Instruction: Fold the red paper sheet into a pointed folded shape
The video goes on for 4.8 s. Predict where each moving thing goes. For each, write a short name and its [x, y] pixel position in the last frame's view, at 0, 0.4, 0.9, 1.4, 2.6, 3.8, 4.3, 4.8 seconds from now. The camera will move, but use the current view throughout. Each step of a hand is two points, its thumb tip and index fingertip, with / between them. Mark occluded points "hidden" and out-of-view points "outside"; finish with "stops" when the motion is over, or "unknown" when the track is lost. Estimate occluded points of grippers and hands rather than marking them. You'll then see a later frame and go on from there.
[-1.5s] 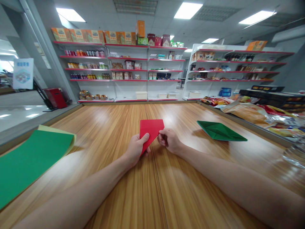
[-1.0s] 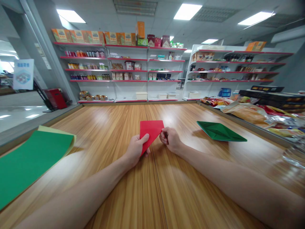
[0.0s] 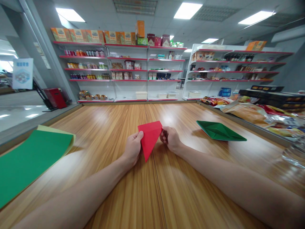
red paper sheet: [150, 136] [149, 134] [148, 135] [147, 135] [148, 134] [150, 133] [148, 131] [147, 129]
left hand: [146, 131]/[149, 136] [146, 131]/[147, 136] [145, 130]/[147, 138] [144, 129]/[145, 139] [143, 129]/[143, 140] unknown
right hand: [162, 128]/[164, 136] [161, 127]/[161, 135] [160, 127]/[160, 137] [156, 133]/[157, 143] [148, 146]/[152, 159] [146, 150]/[151, 162] [142, 157]/[149, 170] [140, 159]/[149, 174]

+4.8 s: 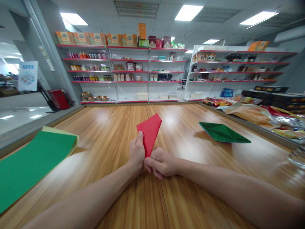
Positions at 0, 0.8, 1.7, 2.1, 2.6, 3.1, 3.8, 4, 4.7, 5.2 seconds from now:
red paper sheet: [149, 131] [142, 123] [148, 126] [151, 128] [153, 130] stops
left hand: [142, 128]/[145, 143] [143, 130]/[144, 143] [147, 131]/[146, 144] [150, 132]/[147, 146] [153, 134]/[151, 145] [154, 135]/[150, 146] [154, 136]/[148, 148] [154, 137]/[148, 148] [151, 136]/[147, 147] [151, 135]/[148, 146]
right hand: [143, 161]/[152, 176] [149, 150]/[153, 160] [152, 150]/[157, 157] [154, 146]/[160, 155] [158, 140]/[163, 148] [160, 135]/[165, 143] [165, 130]/[167, 137] [165, 129]/[168, 137] [163, 130]/[164, 139] [160, 132]/[161, 144]

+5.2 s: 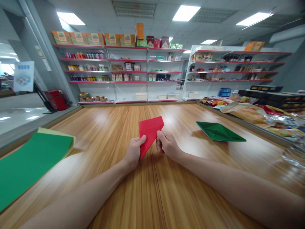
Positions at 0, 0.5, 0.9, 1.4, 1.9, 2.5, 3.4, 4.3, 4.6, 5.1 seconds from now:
red paper sheet: [149, 132] [149, 131] [149, 129] [149, 128] [148, 126] [145, 122] [146, 121] [148, 122] [144, 120] [140, 122]
left hand: [148, 134]/[145, 146] [146, 134]/[147, 146] [147, 134]/[148, 148] [148, 134]/[149, 149] [147, 133]/[146, 146] [146, 131]/[145, 137] [152, 135]/[153, 139] [151, 135]/[152, 140] [150, 134]/[152, 140] [147, 137]/[149, 143]
right hand: [157, 132]/[158, 144] [150, 140]/[153, 151] [148, 144]/[152, 154] [147, 145]/[153, 157] [146, 149]/[152, 161] [147, 150]/[154, 159] [150, 147]/[152, 153] [149, 142]/[153, 155] [149, 139]/[152, 153] [150, 138]/[155, 151]

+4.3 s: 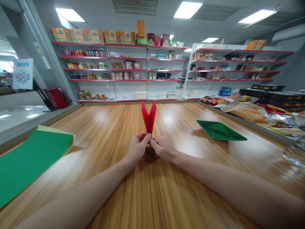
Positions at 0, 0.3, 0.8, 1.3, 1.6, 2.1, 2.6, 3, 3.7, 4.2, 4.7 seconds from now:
red paper sheet: [149, 120] [144, 118] [141, 121] [144, 119] [144, 119] [154, 118] [151, 118] [147, 123] [149, 121] [151, 115] [149, 114]
left hand: [152, 134]/[153, 138] [150, 133]/[152, 138] [148, 135]/[149, 141] [150, 136]/[151, 138] [151, 135]/[152, 138] [151, 135]/[152, 135] [152, 134]/[150, 130] [151, 135]/[147, 129] [152, 134]/[152, 134] stops
right hand: [149, 140]/[154, 153] [150, 137]/[152, 151] [151, 136]/[156, 150] [150, 136]/[153, 148] [151, 136]/[151, 142] [151, 136]/[151, 140] [152, 133]/[151, 136] [151, 133]/[150, 137] [152, 133]/[151, 140] [152, 135]/[152, 140] [154, 131]/[154, 139]

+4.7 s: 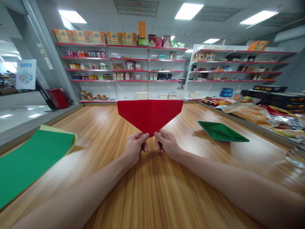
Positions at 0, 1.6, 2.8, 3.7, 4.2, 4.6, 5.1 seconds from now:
red paper sheet: [151, 114] [153, 160] [143, 149] [149, 141] stops
right hand: [155, 132]/[155, 139] [153, 142]/[150, 135] [153, 133]/[154, 134] [159, 127]/[160, 130] [160, 126]/[160, 134] [158, 129]/[156, 131] [158, 129]/[156, 132]

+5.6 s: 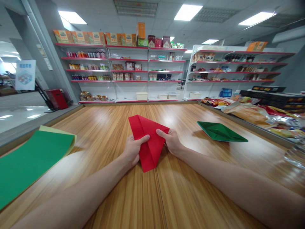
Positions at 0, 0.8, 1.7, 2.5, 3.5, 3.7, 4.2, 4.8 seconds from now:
red paper sheet: [149, 141] [149, 141] [150, 141] [148, 139] [149, 132] [149, 132] [153, 146] [144, 161]
left hand: [151, 136]/[149, 131] [152, 137]/[149, 131] [152, 140]/[150, 132] [144, 132]/[142, 126] [154, 141]/[153, 137] [155, 142]/[155, 138] [149, 135]/[150, 139] [147, 128]/[139, 141]
right hand: [158, 130]/[156, 133] [157, 131]/[155, 133] [157, 136]/[155, 134] [158, 132]/[156, 131] [156, 131]/[157, 136] [157, 130]/[156, 135] [156, 134]/[156, 141] [146, 149]/[156, 157]

